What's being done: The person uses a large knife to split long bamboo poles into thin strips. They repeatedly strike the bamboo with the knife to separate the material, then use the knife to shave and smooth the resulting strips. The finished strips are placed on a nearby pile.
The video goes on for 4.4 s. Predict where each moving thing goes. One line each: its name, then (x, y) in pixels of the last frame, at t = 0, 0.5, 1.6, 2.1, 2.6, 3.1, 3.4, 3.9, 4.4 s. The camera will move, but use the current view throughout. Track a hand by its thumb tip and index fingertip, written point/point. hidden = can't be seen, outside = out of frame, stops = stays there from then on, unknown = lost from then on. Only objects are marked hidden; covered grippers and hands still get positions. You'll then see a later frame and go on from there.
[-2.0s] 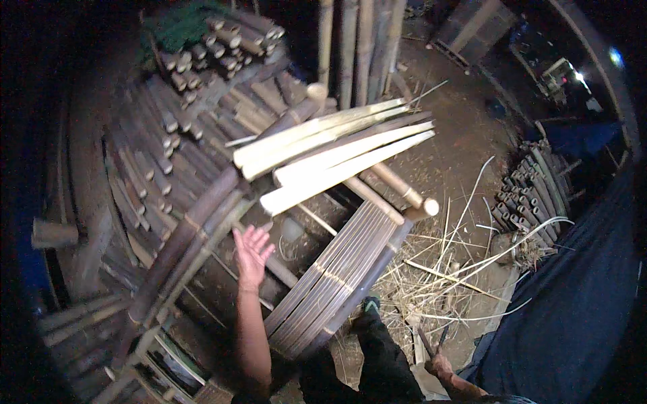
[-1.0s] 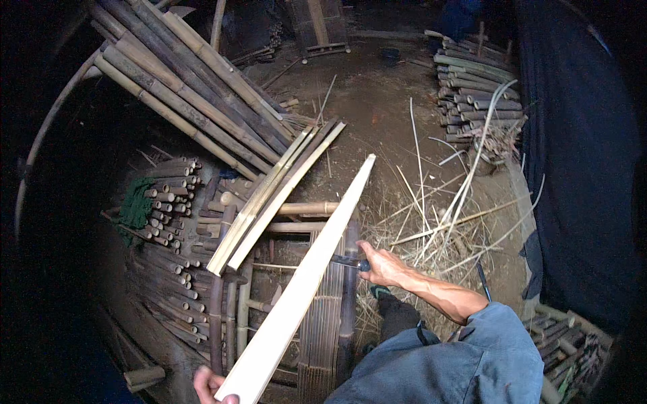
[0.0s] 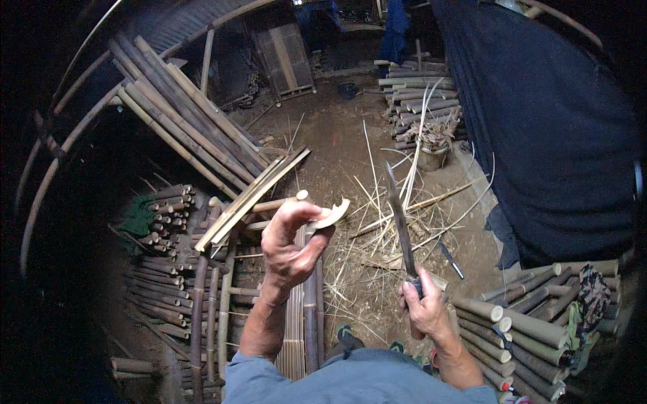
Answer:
large knife with dark handle: (402, 232) (400, 229) (423, 180) (394, 190) (385, 131) (349, 172) (334, 162) (368, 181) (371, 183)
wide bamboo slat: (332, 215) (379, 224) (384, 191) (368, 192) (361, 154) (338, 133) (328, 105) (364, 135) (359, 149)
narrow bamboo strip: hidden hidden hidden hidden hidden hidden (315, 78) (356, 101) (359, 119)
left hand: (325, 231)/(314, 212) (390, 251)/(395, 234) (519, 149)/(511, 101) (416, 116)/(406, 102) (394, 92)/(379, 91) (361, 68)/(351, 57) (302, 86)/(298, 68) (354, 91)/(352, 91) (360, 91)/(357, 95)
right hand: (402, 286)/(405, 271) (420, 291)/(424, 270) (428, 225)/(432, 219) (405, 227)/(410, 225) (386, 149)/(395, 141) (356, 177)/(367, 178) (332, 176)/(344, 177) (364, 192)/(376, 193) (364, 201)/(373, 205)

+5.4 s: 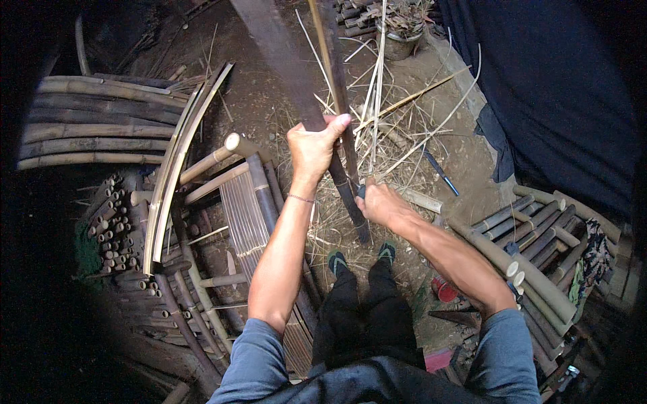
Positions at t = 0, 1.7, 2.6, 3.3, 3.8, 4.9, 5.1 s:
large knife with dark handle: (357, 186) (365, 235) (370, 239) (174, 159) hidden (316, 223) (393, 240)
wide bamboo slat: (315, 126) (315, 154) (331, 176) (125, 188) (46, 178) (113, 329) (96, 324)
narrow bamboo strip: (339, 96) (272, 193) (260, 217) (175, 198) (198, 336) (166, 202) (166, 202)
left hand: (348, 117)/(340, 122) (259, 109)/(259, 99) (280, 156)/(280, 163) (260, 248)/(257, 236) (213, 348)/(219, 331) (114, 349)/(117, 314) (67, 330)/(70, 302)
right hand: (361, 197)/(371, 189) (357, 236)/(366, 237) (366, 258)/(373, 260) (220, 249)/(212, 221) unknown

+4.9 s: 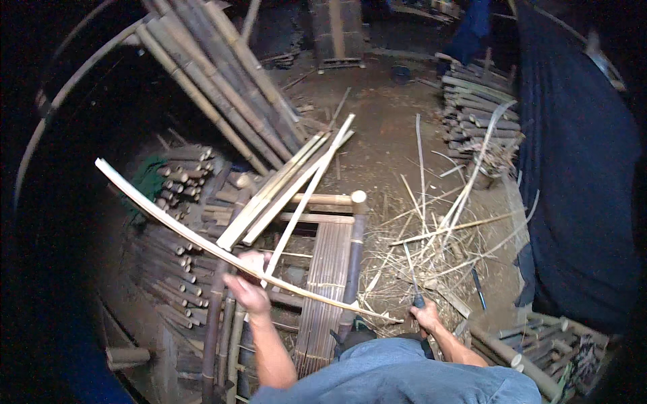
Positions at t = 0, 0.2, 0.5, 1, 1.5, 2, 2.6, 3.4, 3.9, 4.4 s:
large knife with dark handle: (413, 278) (453, 306) (475, 338) (497, 343) (598, 331) (592, 339) (603, 316) (574, 296) (565, 232) (471, 217)
wide bamboo slat: (238, 263) (285, 244) (441, 254) (544, 245) (576, 339) (576, 345) (588, 335) (571, 293) (570, 269) (570, 237)
left hand: (219, 279)/(253, 254) (224, 219)/(270, 206) (429, 128)/(416, 127) (545, 246)/(546, 232) (580, 321)/(599, 318) (579, 329)/(600, 325) unknown
right hand: (412, 308)/(415, 307) (440, 332)/(441, 332) (457, 363)/(458, 362) (486, 371)/(491, 362) (565, 383)/(574, 360) (559, 384)/(570, 363) (575, 360)/(576, 346) (560, 327)/(558, 315) (557, 261)/(557, 257) (468, 228)/(472, 232)

